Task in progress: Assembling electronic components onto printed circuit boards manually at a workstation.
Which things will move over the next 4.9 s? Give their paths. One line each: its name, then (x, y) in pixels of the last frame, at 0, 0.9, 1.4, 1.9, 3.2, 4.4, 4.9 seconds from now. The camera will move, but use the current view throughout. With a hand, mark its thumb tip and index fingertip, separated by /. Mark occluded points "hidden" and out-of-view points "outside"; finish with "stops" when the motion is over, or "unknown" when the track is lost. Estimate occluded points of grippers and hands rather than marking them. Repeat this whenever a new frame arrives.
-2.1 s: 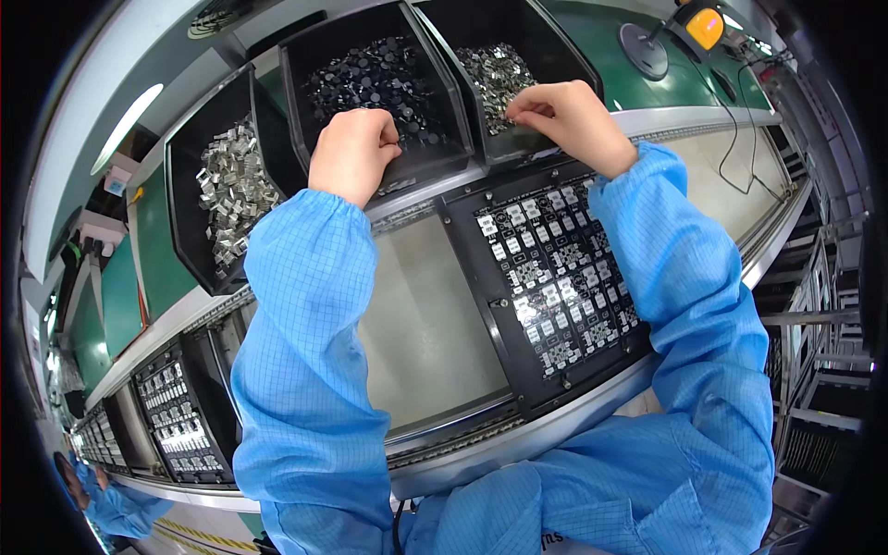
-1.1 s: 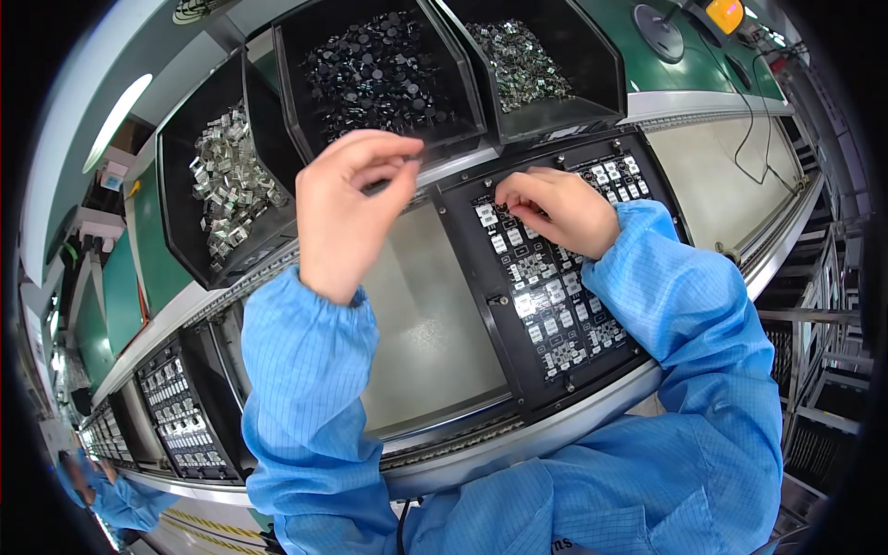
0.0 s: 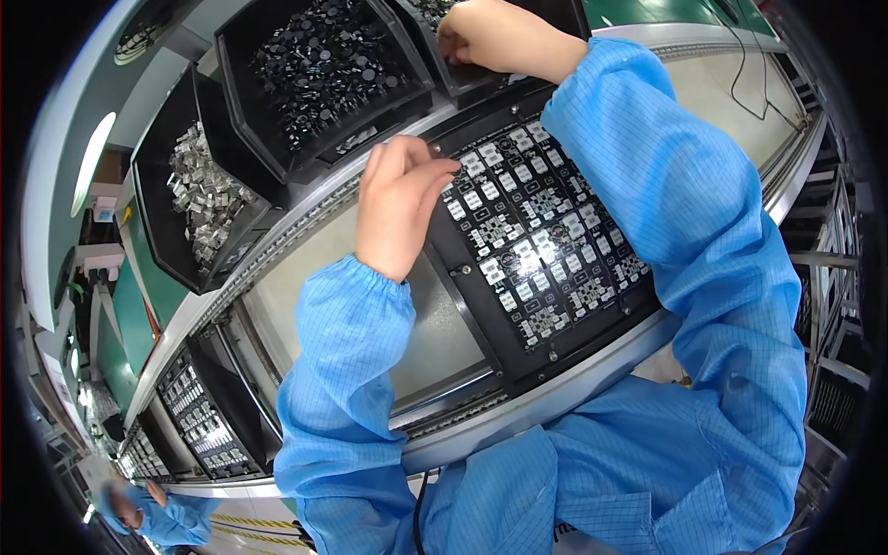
left hand: (446, 184)/(451, 168) (436, 187)/(454, 171) (432, 188)/(449, 174) (426, 190)/(445, 172) (354, 72)/(354, 67) (403, 90)/(410, 71) (393, 260)/(407, 229)
right hand: (464, 52)/(455, 49) (469, 47)/(465, 49) (472, 44)/(473, 40) (475, 30)/(475, 22) (491, 4)/outside (514, 263)/(493, 261) (506, 187)/(480, 164)

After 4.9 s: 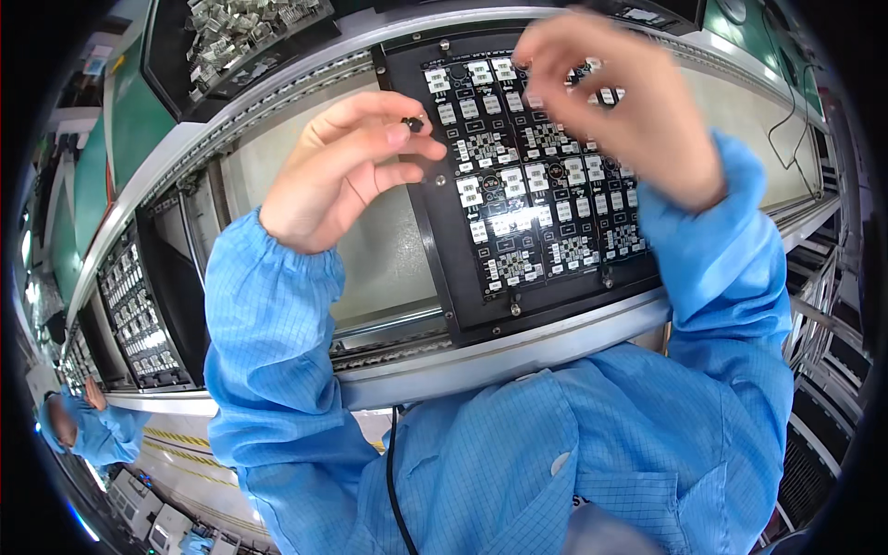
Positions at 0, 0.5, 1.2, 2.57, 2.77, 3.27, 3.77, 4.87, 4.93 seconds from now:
small black round component: (412, 125) (444, 139) (477, 178) hidden (497, 189) hidden hidden hidden hidden
left hand: (389, 131)/(418, 103) (422, 147)/(448, 123) (459, 190)/(493, 160) (467, 198)/(517, 164) (412, 158)/(432, 82) (489, 195)/(491, 112) (438, 28)/(454, 22) outside (487, 17)/outside
right hand: (543, 100)/(524, 65) outside outside unknown

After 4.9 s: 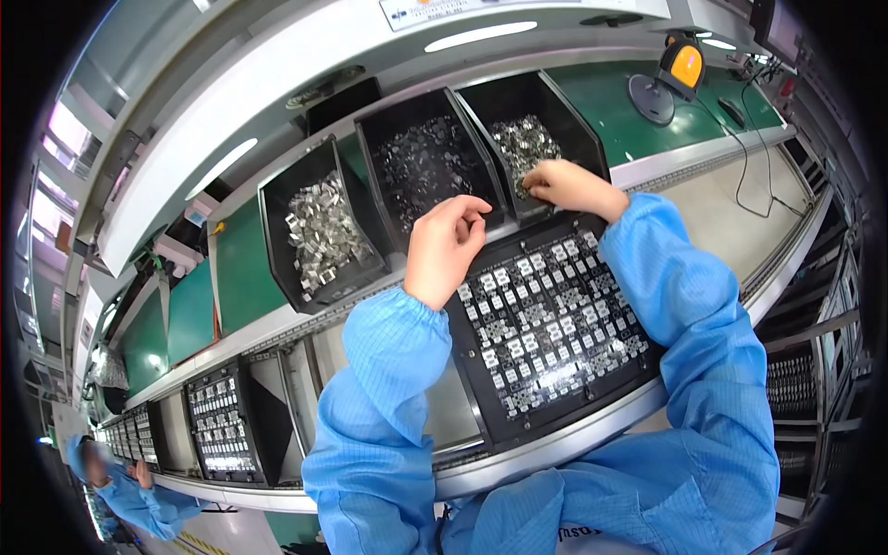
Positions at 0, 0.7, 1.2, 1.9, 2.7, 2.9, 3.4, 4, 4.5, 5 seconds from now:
small silver metal component: hidden (536, 173) (546, 169) (552, 159) (557, 151) (559, 149) (567, 167) (529, 327) hidden hidden
left hand: (470, 232)/(479, 213) (494, 266)/(501, 251) (498, 268)/(511, 251) (499, 269)/(506, 251) (503, 268)/(507, 258) (504, 269)/(506, 263) (494, 255)/(505, 237) (455, 178)/(456, 175) (483, 145)/(460, 158) (464, 308)/(488, 290)
right hand: (533, 193)/(527, 186) (541, 173)/(541, 168) (552, 171)/(549, 166) (557, 161)/(552, 156) (563, 149)/(557, 145) (565, 149)/(560, 145) (579, 165)/(570, 159) (548, 335)/(534, 321) (549, 293)/(541, 276) (554, 149)/(546, 138)

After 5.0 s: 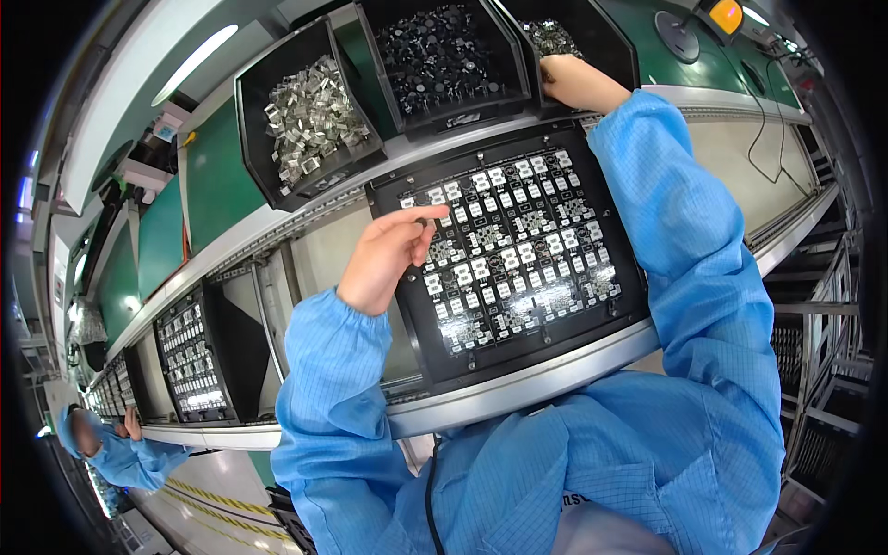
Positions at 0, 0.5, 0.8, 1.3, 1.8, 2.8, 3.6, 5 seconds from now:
small black round component: (422, 222) (472, 241) (480, 257) (486, 262) hidden hidden hidden hidden
small silver metal component: hidden hidden (555, 70) (565, 75) (569, 74) (579, 119) (530, 170) hidden
left hand: (418, 226)/(447, 211) (469, 247)/(483, 237) (475, 265)/(485, 252) (478, 271)/(486, 257) (479, 268)/(491, 259) (424, 271)/(403, 236) (424, 102)/(422, 92) (447, 112)/(446, 101)
right hand: (540, 86)/(533, 76) (549, 76)/(547, 63) (565, 76)/(559, 67) (571, 77)/(571, 73) (580, 76)/(577, 72) (587, 115)/(583, 110) (537, 173)/(534, 166) (561, 83)/(555, 68)

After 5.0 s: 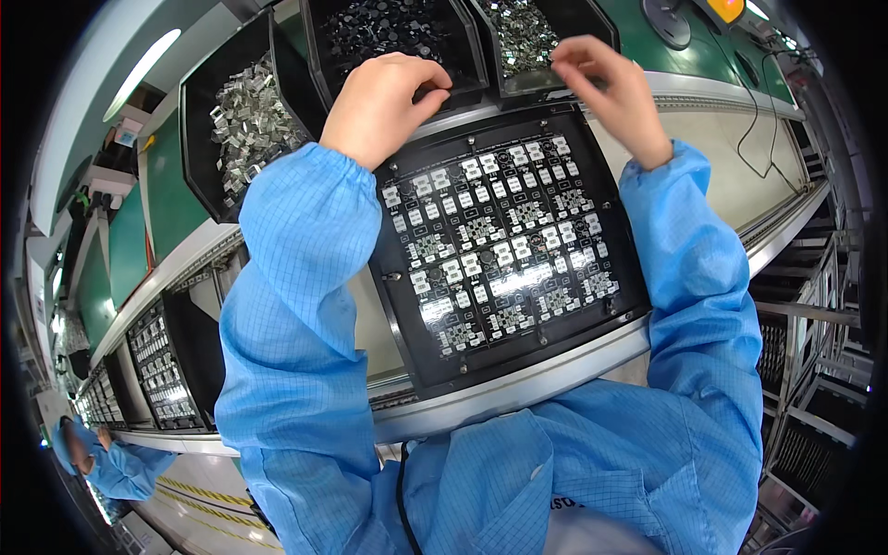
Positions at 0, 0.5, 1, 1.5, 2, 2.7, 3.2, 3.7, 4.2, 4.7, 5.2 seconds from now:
small black round component: hidden hidden hidden hidden hidden hidden (482, 83) (525, 236) (533, 238) hidden hidden
small silver metal component: hidden hidden (528, 53) (523, 61) (549, 43) (534, 246) hidden hidden hidden hidden hidden
left hand: (438, 95)/(437, 83) (496, 156)/(499, 143) (498, 151)/(511, 138) (490, 153)/(512, 134) (494, 167)/(510, 160) (443, 85)/(438, 81) (473, 90)/(481, 79) (514, 246)/(532, 218) (519, 244)/(544, 226) (519, 252)/(544, 237) (514, 265)/(546, 239)
right hand: (561, 70)/(555, 54) (523, 64)/(517, 57) (539, 54)/(527, 48) (535, 63)/(529, 55) (562, 46)/(554, 39) (547, 251)/(540, 245) (545, 228)/(538, 210) (546, 74)/(535, 66) (535, 72)/(526, 66) (557, 64)/(545, 61) (577, 62)/(567, 54)

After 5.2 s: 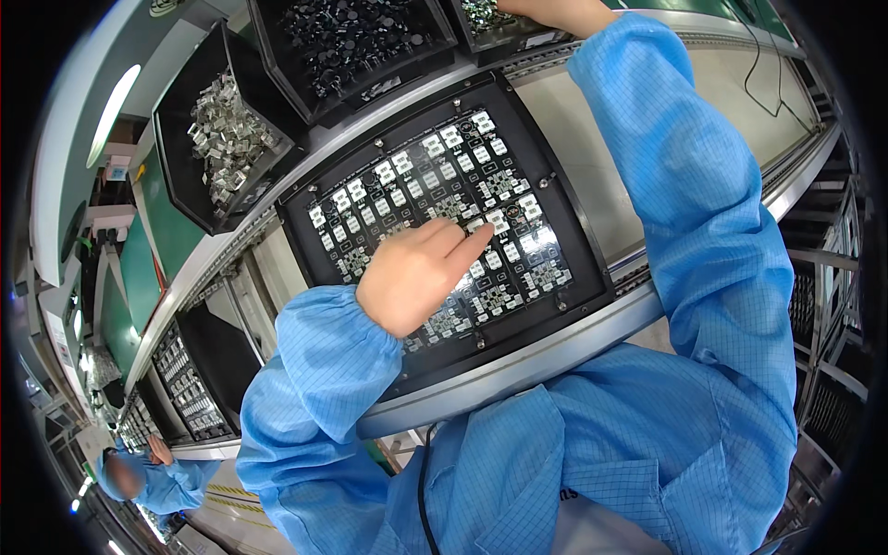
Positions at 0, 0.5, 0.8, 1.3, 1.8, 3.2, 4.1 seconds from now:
left hand: (450, 264)/(483, 230) (447, 235)/(454, 213) (358, 53)/(360, 44) (349, 58)/(354, 51) (432, 142)/(445, 123) (435, 148)/(460, 131) (369, 48)/(370, 51)
right hand: (504, 3)/outside outside (468, 125)/(459, 112) (467, 121)/(455, 107) (497, 16)/(490, 11) outside (493, 218)/(480, 212)

